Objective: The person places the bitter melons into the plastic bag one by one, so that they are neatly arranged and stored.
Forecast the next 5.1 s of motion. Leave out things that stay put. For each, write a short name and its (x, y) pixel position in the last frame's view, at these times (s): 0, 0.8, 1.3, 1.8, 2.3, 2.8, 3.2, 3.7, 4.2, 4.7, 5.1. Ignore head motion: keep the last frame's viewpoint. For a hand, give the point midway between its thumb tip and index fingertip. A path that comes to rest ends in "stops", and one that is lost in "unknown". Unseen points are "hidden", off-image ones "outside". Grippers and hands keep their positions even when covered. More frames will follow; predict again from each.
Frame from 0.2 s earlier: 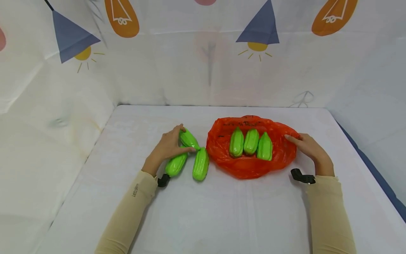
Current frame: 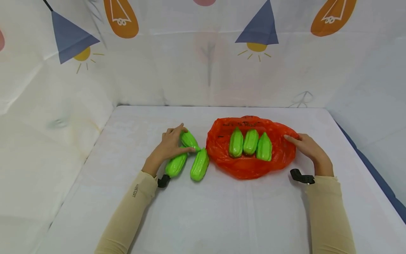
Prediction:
green bitter melon: (189, 140) (188, 140) (173, 130) (176, 129) (201, 118) (231, 124) (230, 134) (227, 134) (226, 139) stops
left hand: (191, 141) (191, 140) (173, 129) (175, 128) (201, 118) (235, 125) (235, 134) (232, 135) (229, 141) (230, 139) (224, 130)

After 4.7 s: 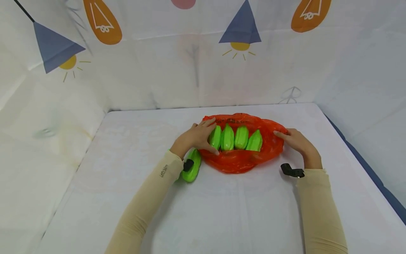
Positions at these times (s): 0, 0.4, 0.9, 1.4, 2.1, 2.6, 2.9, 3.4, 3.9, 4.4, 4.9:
green bitter melon: (173, 167) (173, 167) (173, 167) (173, 167) (173, 164) (171, 164) (171, 164) (169, 159) (164, 146) (169, 146) (180, 137)
left hand: (219, 138) (212, 129) (196, 128) (179, 148) (177, 163) (175, 164) (174, 165) (172, 159) (167, 146) (171, 146) (183, 138)

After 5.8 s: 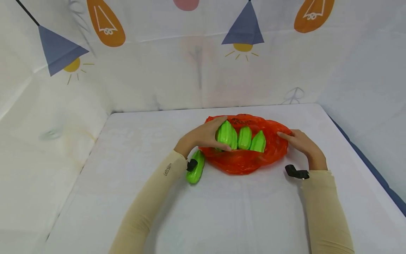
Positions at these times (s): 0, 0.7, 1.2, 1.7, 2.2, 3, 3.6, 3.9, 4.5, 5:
green bitter melon: (195, 168) (195, 168) (195, 168) (195, 168) (195, 168) (195, 168) (195, 168) (194, 166) (194, 158) (195, 158)

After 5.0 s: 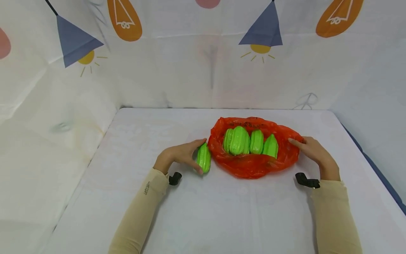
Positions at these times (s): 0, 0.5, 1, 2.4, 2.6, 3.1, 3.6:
green bitter melon: (204, 159) (203, 143) (214, 137) (256, 144) (257, 144) (255, 143) (252, 143)
left hand: (205, 156) (204, 141) (214, 134) (261, 142) (260, 143) (258, 140) (216, 135)

